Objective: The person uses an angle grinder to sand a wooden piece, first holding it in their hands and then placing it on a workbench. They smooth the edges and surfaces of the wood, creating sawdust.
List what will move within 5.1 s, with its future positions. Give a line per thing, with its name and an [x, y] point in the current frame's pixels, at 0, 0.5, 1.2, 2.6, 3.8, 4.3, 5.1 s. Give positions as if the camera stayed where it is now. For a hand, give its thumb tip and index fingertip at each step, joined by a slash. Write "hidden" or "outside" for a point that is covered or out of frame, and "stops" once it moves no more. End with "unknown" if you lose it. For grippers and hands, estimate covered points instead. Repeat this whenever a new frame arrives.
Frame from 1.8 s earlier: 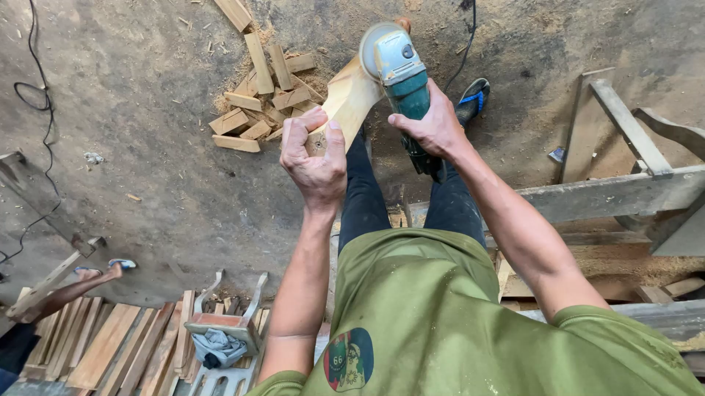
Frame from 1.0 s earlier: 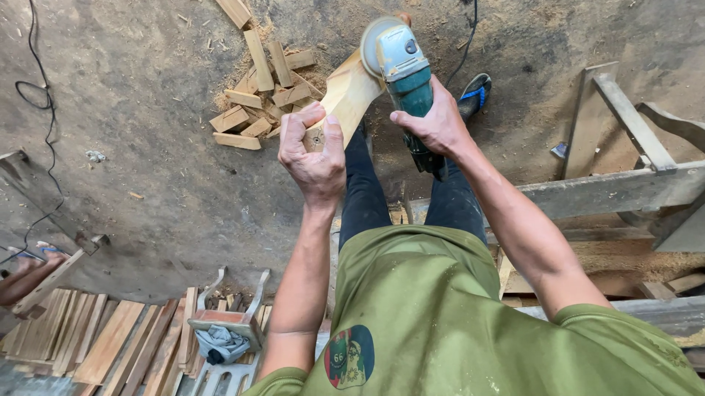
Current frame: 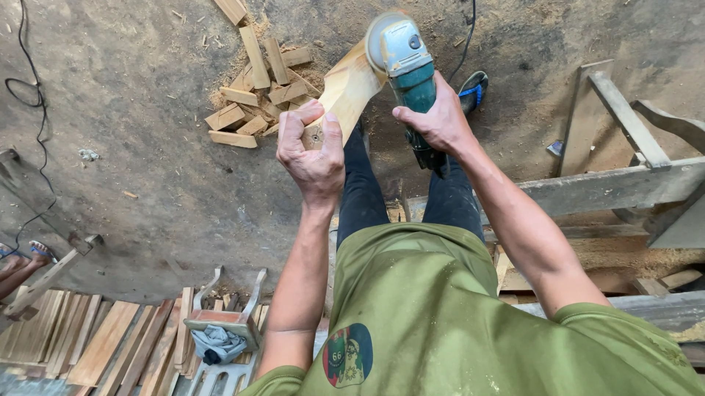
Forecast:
long wooden furniture leg with turned end: [352, 81] [352, 83] [353, 78] [353, 75] [350, 75] [348, 71] [349, 68]
left hand: [325, 116]/[323, 114] [327, 116]/[325, 114] [324, 112]/[323, 110] [321, 106]/[318, 104] [317, 101]/[314, 98] [315, 94]/[313, 92] [313, 90]/[310, 88]
right hand: [395, 109]/[410, 78] [390, 112]/[403, 81] [396, 109]/[411, 77] [400, 114]/[415, 81] [398, 116]/[414, 91] [396, 117]/[412, 93] [400, 111]/[413, 83]

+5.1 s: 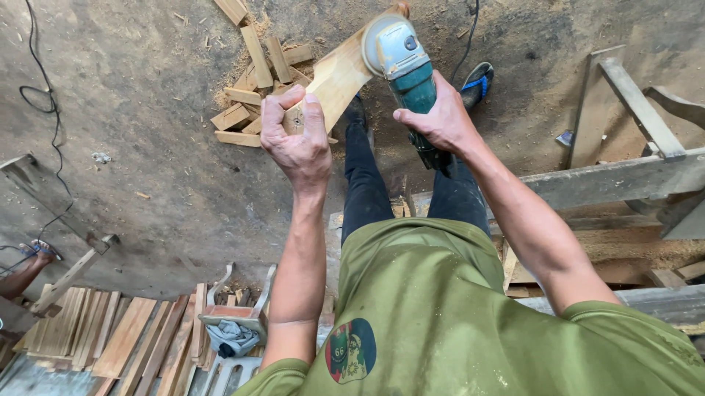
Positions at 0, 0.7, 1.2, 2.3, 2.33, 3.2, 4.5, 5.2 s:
long wooden furniture leg with turned end: [342, 75] [346, 79] [353, 78] [349, 81] [349, 81] [353, 76] stops
left hand: [307, 99]/[304, 96] [320, 107]/[318, 104] [326, 110]/[322, 107] [324, 109]/[322, 105] [324, 108]/[322, 105] [322, 110]/[320, 105] [328, 109]/[326, 105] [329, 105]/[326, 102]
right hand: [397, 113]/[411, 84] [385, 107]/[398, 76] [393, 102]/[409, 77] [388, 107]/[402, 75] [388, 107]/[401, 74] [394, 102]/[410, 76] [394, 101]/[410, 76] [393, 104]/[411, 81]

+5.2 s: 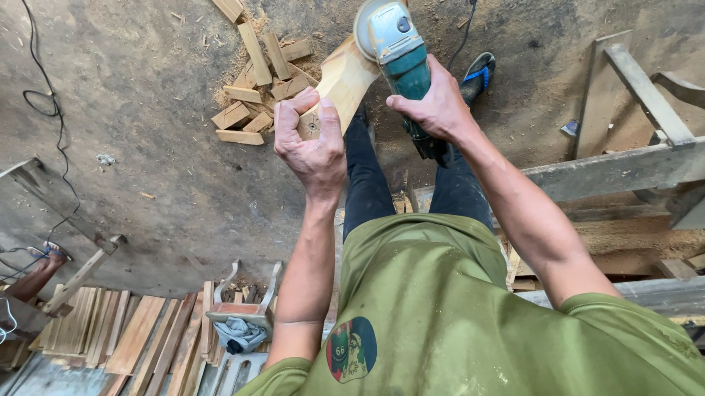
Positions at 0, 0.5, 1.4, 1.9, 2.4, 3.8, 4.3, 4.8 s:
teal and silver angle grinder: [405, 68] [411, 65] [412, 65] [408, 83] [414, 81] [421, 74] [410, 71] [419, 68]
left hand: [322, 103]/[319, 99] [318, 100]/[315, 96] [310, 94]/[309, 92] [306, 90]/[306, 87] [306, 91]/[305, 87] [305, 86]/[306, 84] [317, 88]/[314, 86] [314, 91]/[313, 86]
right hand: [389, 99]/[408, 75] [395, 95]/[409, 60] [396, 96]/[411, 65] [395, 113]/[407, 80] [400, 110]/[419, 88] [406, 104]/[423, 77] [397, 102]/[412, 73] [403, 98]/[421, 73]

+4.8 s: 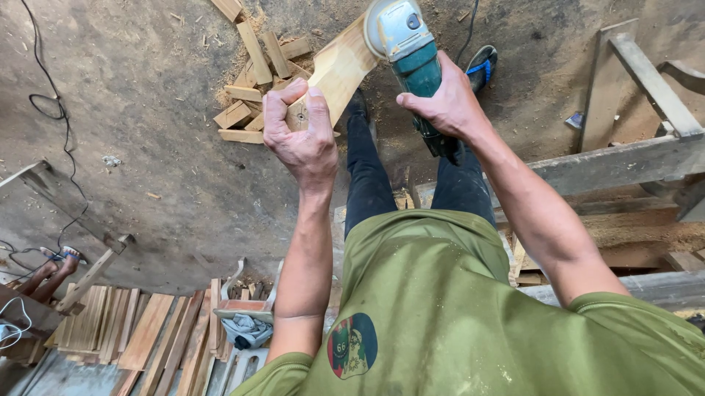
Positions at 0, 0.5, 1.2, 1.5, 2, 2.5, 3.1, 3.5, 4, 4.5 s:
teal and silver angle grinder: [416, 66] [407, 62] [570, 85] [648, 103] outside outside hidden hidden hidden hidden
long wooden furniture leg with turned end: [343, 62] [344, 65] [388, 72] [384, 54] [203, 144] hidden hidden hidden hidden hidden
left hand: [309, 93]/[308, 89] [314, 96]/[310, 91] [370, 117]/[301, 74] [405, 56]/[368, 60] [44, 287]/outside unknown
right hand: [400, 97]/[418, 71] [393, 96]/[407, 70] [533, 109]/[564, 80] [602, 132]/[634, 100] outside outside unknown

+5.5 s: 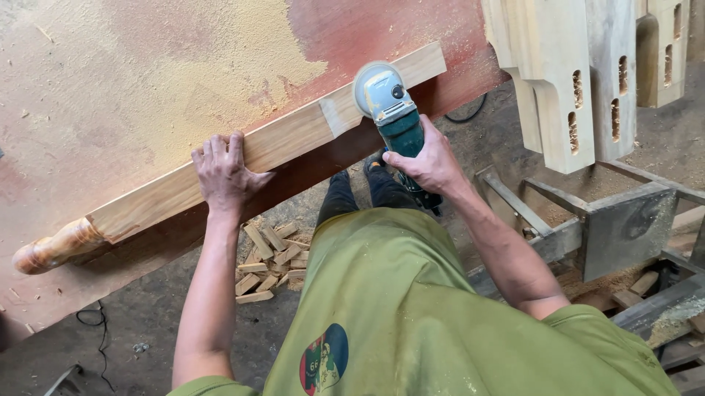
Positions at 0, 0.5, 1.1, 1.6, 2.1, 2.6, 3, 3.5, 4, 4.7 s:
teal and silver angle grinder: [398, 126] [420, 120] [417, 119] [392, 120] [414, 113] [434, 106] [454, 103] [447, 114] [406, 140] [446, 159]
long wooden furniture leg with turned end: [245, 152] [251, 151] [252, 149] [251, 149] [253, 146] [261, 145] [264, 147] [265, 145] [268, 141] [244, 134]
left hand: [252, 167]/[241, 141] [254, 165]/[243, 138] [257, 166]/[241, 140] [254, 166]/[240, 138] [263, 165]/[241, 138] [264, 166]/[242, 137] [271, 170]/[238, 137] [268, 167]/[238, 138] [264, 168]/[240, 138] [256, 144]/[235, 108]
right hand: [384, 155]/[402, 130] [404, 143]/[421, 120] [399, 146]/[419, 120] [379, 150]/[396, 125] [398, 139]/[417, 115] [414, 129]/[434, 107] [434, 126]/[454, 103] [425, 136]/[445, 111] [388, 161]/[408, 139] [420, 180]/[442, 154]

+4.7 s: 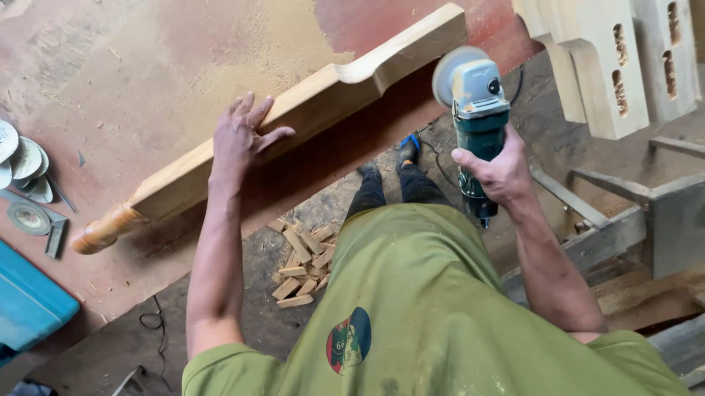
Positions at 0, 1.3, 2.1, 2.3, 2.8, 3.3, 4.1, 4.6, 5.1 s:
teal and silver angle grinder: [479, 126] [410, 121] [412, 122] [419, 120] [447, 109] [409, 115] [405, 112] [419, 108] [423, 105]
long wooden furniture leg with turned end: [281, 123] [257, 147] stops
left hand: [292, 131]/[272, 100] [285, 107]/[268, 127] stops
right hand: [453, 151]/[475, 123] [393, 149]/[410, 121] [399, 147]/[412, 119] [405, 145]/[417, 112] [426, 133]/[445, 106] [391, 145]/[406, 114] [389, 141]/[407, 113] [402, 134]/[420, 108] [403, 134]/[419, 105]

